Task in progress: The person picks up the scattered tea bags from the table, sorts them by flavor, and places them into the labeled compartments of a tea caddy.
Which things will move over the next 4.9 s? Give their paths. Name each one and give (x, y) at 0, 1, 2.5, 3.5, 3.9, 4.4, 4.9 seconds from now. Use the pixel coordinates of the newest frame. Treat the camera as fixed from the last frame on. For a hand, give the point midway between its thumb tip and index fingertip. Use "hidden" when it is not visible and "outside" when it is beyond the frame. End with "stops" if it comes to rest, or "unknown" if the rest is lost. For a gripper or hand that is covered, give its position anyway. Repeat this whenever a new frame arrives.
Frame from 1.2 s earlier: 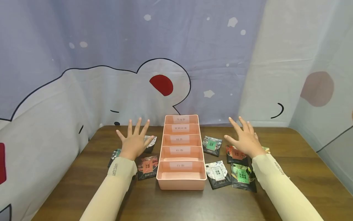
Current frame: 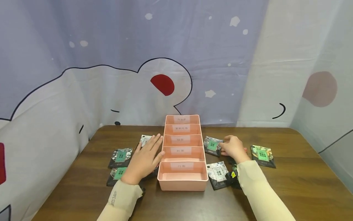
dark green tea bag: (212, 145) (212, 143) (212, 127) (192, 138) (191, 143) stops
right hand: (219, 141) (218, 141) (219, 127) (200, 136) (199, 142) (198, 143) (204, 142)

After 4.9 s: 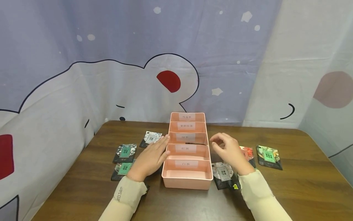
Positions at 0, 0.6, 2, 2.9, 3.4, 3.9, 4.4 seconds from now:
white tea bag: (223, 175) (223, 175) (224, 176) (220, 166) (218, 164) (220, 160) (225, 150)
right hand: (209, 141) (217, 151) (223, 163) (221, 151) (219, 152) (222, 149) (230, 140)

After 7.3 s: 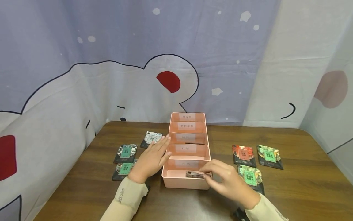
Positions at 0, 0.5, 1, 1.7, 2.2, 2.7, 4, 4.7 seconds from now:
red tea bag: (244, 155) (244, 155) (244, 155) (244, 155) (242, 155) (243, 153) (239, 143) (231, 139)
right hand: (199, 172) (211, 159) (231, 146) (243, 150) (243, 156) (245, 153) (243, 145) (238, 141)

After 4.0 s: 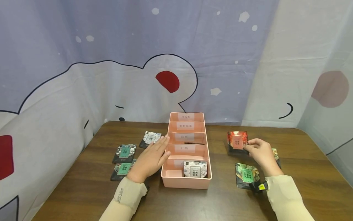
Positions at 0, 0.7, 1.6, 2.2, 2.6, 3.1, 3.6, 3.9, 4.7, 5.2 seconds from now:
red tea bag: (238, 142) (230, 138) (211, 141) (202, 144) (197, 151) (195, 157) stops
right hand: (242, 145) (236, 140) (219, 142) (209, 146) (205, 150) (205, 157) (207, 155) (212, 152) (246, 136) (261, 138)

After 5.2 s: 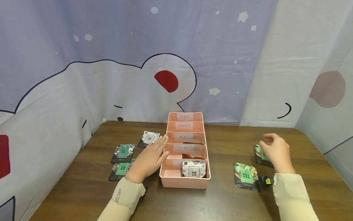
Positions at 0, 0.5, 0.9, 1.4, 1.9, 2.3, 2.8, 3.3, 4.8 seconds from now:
light green tea bag: (262, 156) (262, 156) (265, 156) (265, 157) (262, 155) (260, 152) (254, 147) (245, 141) (208, 114)
right hand: (259, 138) (268, 146) (263, 156) (267, 155) (268, 148) (264, 146) (259, 141) (251, 139) (216, 112)

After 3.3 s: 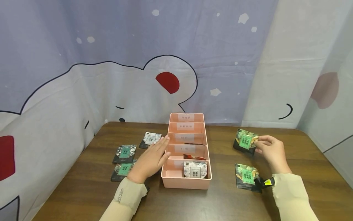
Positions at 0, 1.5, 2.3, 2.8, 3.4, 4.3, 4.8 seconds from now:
light green tea bag: (246, 142) (209, 115) (195, 114) (194, 119) (195, 122) stops
right hand: (252, 140) (217, 113) (202, 111) (201, 117) (205, 119) (224, 141) (233, 159)

